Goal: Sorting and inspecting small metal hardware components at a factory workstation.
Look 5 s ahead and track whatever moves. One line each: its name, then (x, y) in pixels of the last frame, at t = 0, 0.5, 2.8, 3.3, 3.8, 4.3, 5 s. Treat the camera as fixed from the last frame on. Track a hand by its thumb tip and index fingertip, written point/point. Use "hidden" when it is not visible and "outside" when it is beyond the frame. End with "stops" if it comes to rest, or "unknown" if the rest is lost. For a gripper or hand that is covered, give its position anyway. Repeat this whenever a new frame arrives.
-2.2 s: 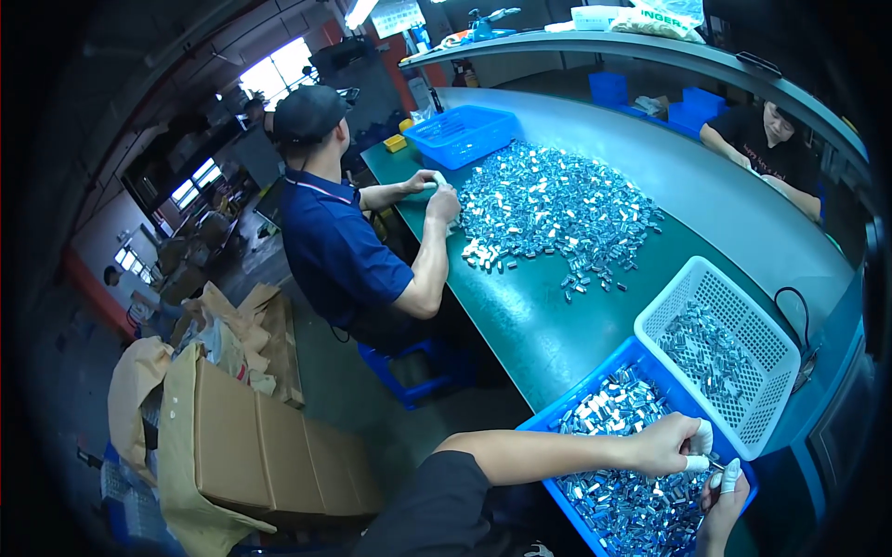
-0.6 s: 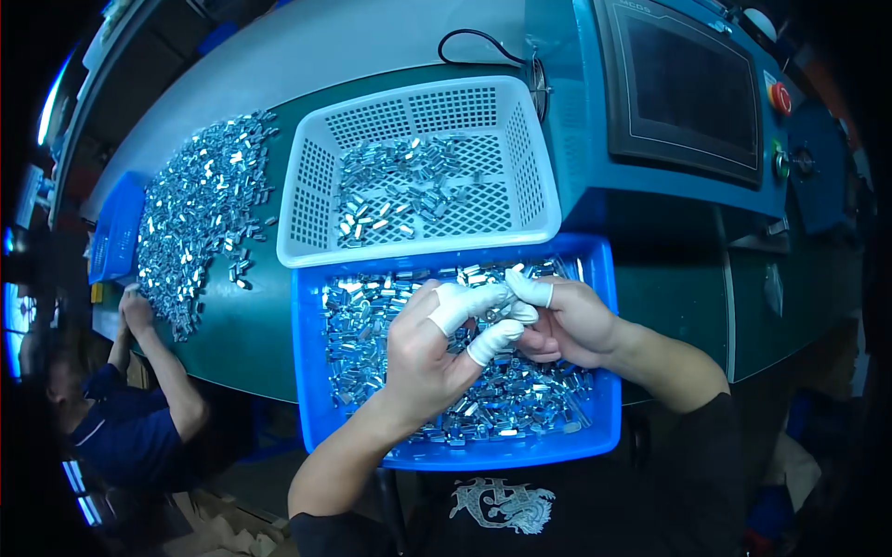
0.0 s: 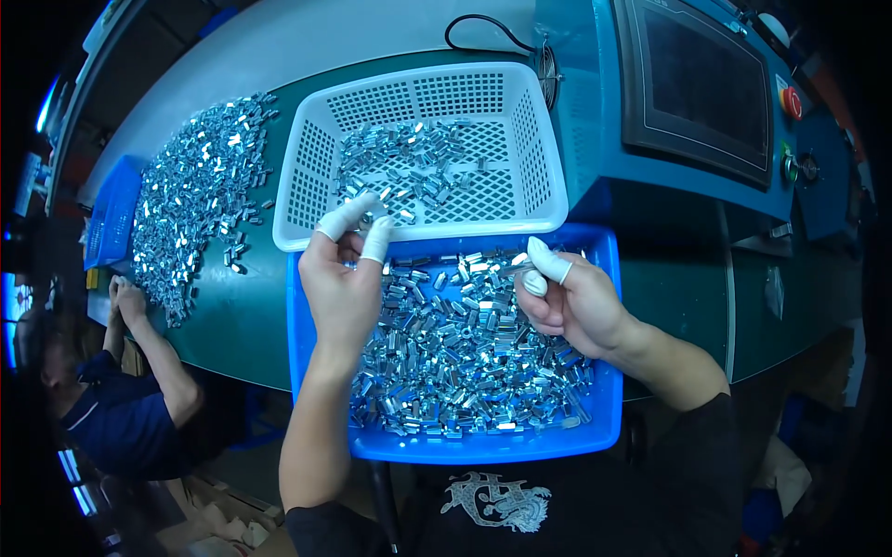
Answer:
steel gauge pin: (519, 270) (523, 270) (515, 290) (522, 269) (519, 273) (514, 276) (516, 285)
left hand: (394, 231)/(385, 207) (446, 284)/(440, 274) (507, 313)/(503, 290) (449, 263)/(446, 252) (470, 312)/(454, 294) (452, 319)/(454, 303) (492, 310)/(491, 289)
right hand: (538, 240)/(535, 293) (546, 237)/(544, 292) (520, 265)/(510, 310) (544, 240)/(541, 293) (540, 244)/(538, 294) (535, 247)/(535, 295) (535, 266)/(532, 304)

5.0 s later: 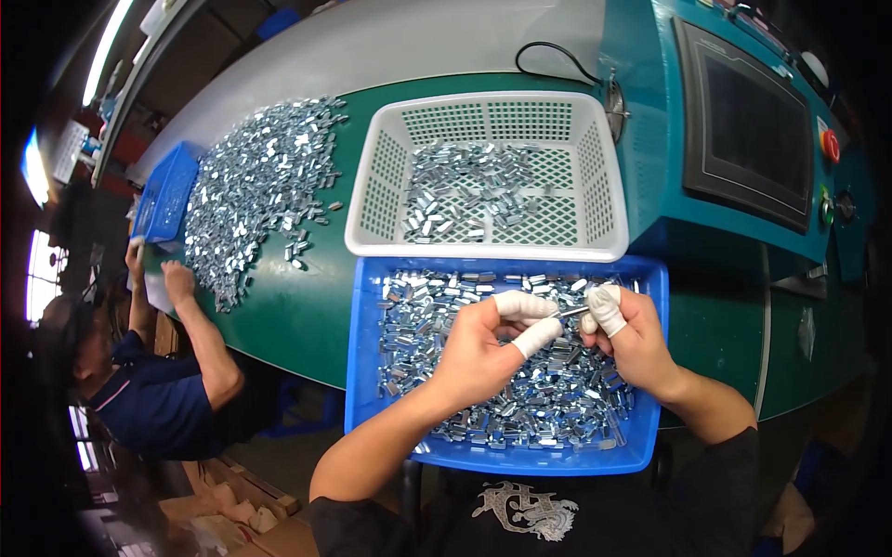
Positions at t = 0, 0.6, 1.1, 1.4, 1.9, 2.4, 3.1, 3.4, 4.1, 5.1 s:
small metal sleeve: (555, 316) (558, 315) (568, 331) (558, 310) hidden hidden hidden hidden hidden hidden
left hand: (550, 332)/(550, 312) (563, 337)/(553, 307) (577, 342)/(578, 320) (559, 321)/(559, 301) (477, 286)/(472, 275) (495, 300)/(491, 287) (570, 325)/(569, 317) (559, 314)/(557, 294) (566, 328)/(559, 312) (475, 291)/(469, 275)
right hand: (594, 294)/(587, 329) (599, 290)/(592, 330) (581, 307)/(544, 347) (593, 284)/(579, 330) (593, 283)/(591, 327) (592, 282)/(592, 326) (606, 284)/(600, 324) (612, 284)/(605, 318) (598, 288)/(595, 334) (592, 287)/(589, 337)

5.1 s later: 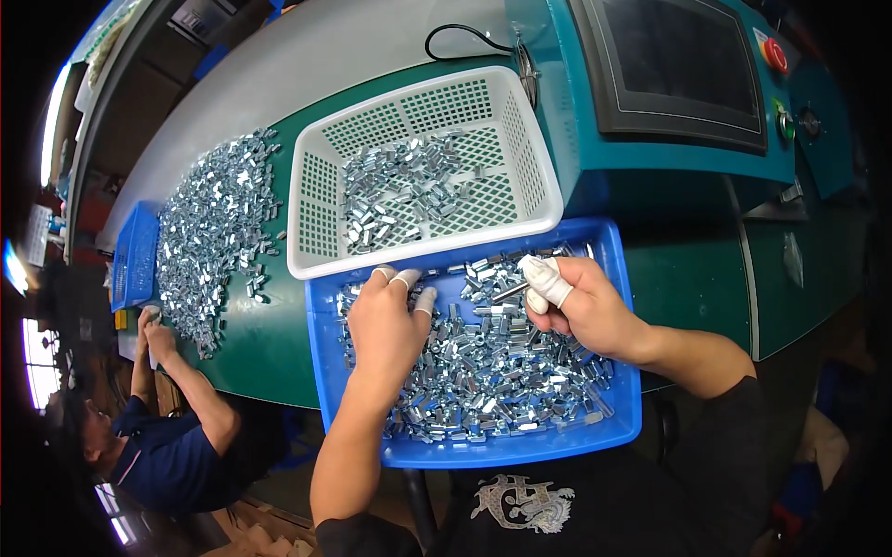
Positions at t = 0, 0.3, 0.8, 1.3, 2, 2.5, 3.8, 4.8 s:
steel gauge pin: (511, 291) (515, 294) (527, 285) (529, 282) (515, 298) (519, 300) (528, 278) (534, 292)
small metal sleeve: hidden hidden hidden (500, 289) (494, 304) (500, 308) (497, 284) hidden
left hand: (424, 289)/(415, 274) (445, 291)/(433, 278) (457, 289)/(449, 270) (500, 301)/(501, 282) (499, 319)/(491, 305) (503, 319)/(491, 310) (490, 296)/(487, 278) (473, 311)/(468, 298)
right hand: (531, 262)/(541, 314) (534, 270)/(544, 316) (544, 256)/(553, 302) (545, 258)/(549, 299) (534, 280)/(535, 320) (534, 278)/(542, 321) (543, 250)/(550, 302) (550, 263)/(546, 300)

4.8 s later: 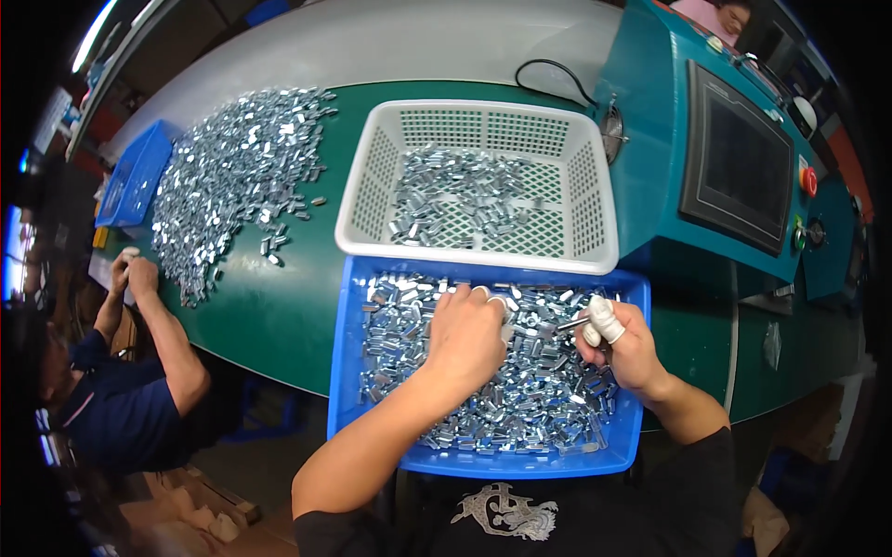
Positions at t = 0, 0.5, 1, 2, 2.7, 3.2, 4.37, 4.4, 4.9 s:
steel gauge pin: (573, 323) (550, 293) (538, 312) (536, 321) (553, 299) (549, 300) (556, 316) stops
small metal sleeve: hidden (509, 297) (516, 317) (520, 324) hidden hidden hidden hidden hidden
left hand: (498, 330)/(496, 316) (502, 314)/(508, 288) (510, 328)/(527, 304) (531, 334)/(523, 324) (488, 327)/(481, 311) (494, 347)/(496, 334) (540, 327)/(549, 307) (542, 330)/(552, 309) (541, 322)/(541, 325)
right hand: (595, 302)/(579, 333) (575, 285)/(569, 315) (557, 302)/(556, 329) (551, 309)/(551, 347) (576, 281)/(570, 326) (576, 278)/(568, 323) (572, 297)/(569, 336) (571, 297)/(568, 336) (578, 303)/(566, 331)

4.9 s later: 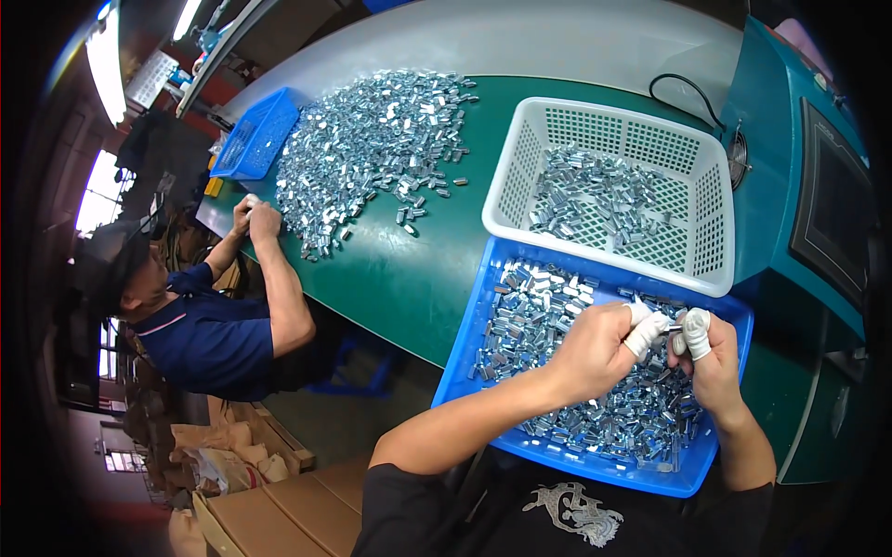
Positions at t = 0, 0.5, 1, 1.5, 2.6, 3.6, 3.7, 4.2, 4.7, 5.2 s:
steel gauge pin: (675, 327) (669, 308) (668, 307) (675, 308) (664, 318) (676, 296) (675, 299) (671, 308) stops
small metal sleeve: hidden hidden hidden hidden (650, 319) (596, 235) (590, 223) hidden hidden hidden
left hand: (657, 328)/(656, 331) (593, 258)/(585, 237) (602, 311)/(605, 292) (619, 313)/(621, 296) (654, 325)/(649, 308) (615, 265)/(610, 238) (604, 252)/(594, 222) (594, 331)/(588, 313) (593, 332)/(596, 315) (601, 324)/(602, 312)
right hand: (692, 315)/(675, 342) (696, 291)/(681, 338) (689, 295)/(677, 339) (701, 295)/(686, 336) (687, 301)/(673, 341) (701, 277)/(689, 327) (700, 279)/(688, 327) (697, 288)/(684, 334) stops

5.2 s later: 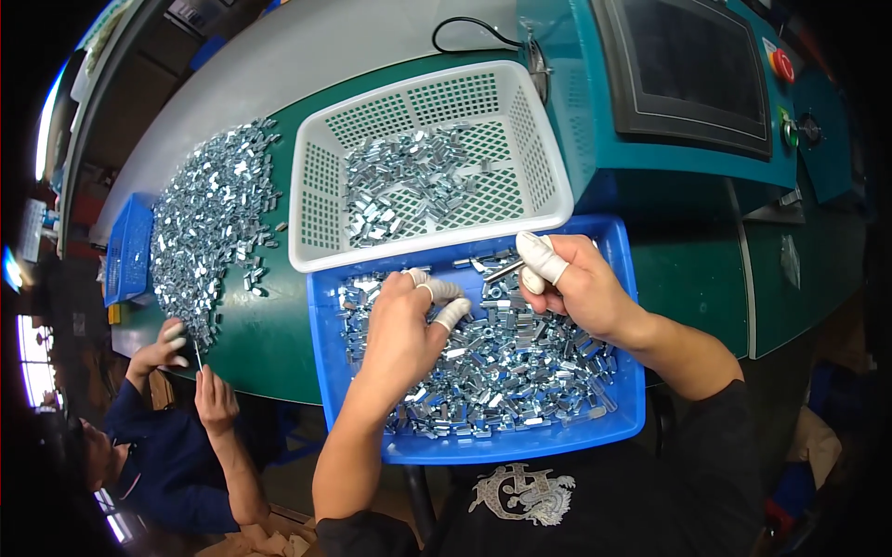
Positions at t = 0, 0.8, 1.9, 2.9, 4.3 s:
steel gauge pin: (503, 272) (509, 287) (506, 287) (525, 229) (508, 269)
left hand: (453, 311)/(449, 298) (491, 308)/(488, 285) (497, 306)/(495, 290) (451, 239)/(447, 218) (482, 300)/(475, 287)
right hand: (523, 239)/(534, 291) (528, 271)/(527, 298) (517, 260)/(530, 313) (549, 207)/(543, 257) (531, 232)/(534, 284)

